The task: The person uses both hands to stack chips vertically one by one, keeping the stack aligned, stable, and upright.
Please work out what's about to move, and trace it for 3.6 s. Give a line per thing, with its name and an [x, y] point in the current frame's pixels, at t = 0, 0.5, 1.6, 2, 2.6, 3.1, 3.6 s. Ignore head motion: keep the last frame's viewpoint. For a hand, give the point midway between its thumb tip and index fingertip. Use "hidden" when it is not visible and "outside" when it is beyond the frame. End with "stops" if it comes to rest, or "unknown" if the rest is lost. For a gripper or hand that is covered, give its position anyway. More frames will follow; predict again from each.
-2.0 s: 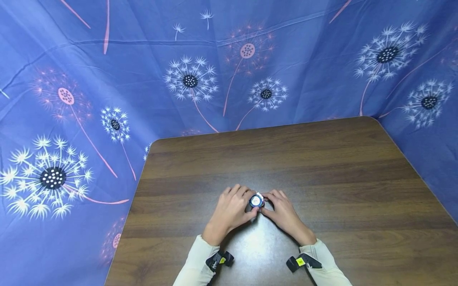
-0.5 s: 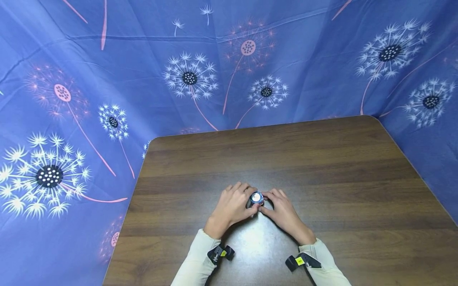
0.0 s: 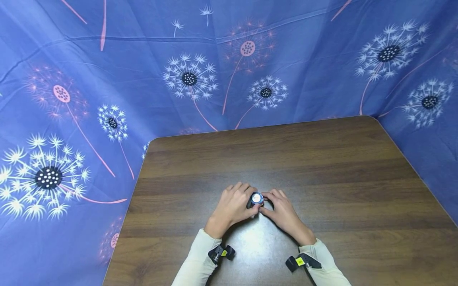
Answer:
right hand: [265, 203] [265, 203] [265, 203] [265, 202] [267, 202] [271, 198] [272, 195]

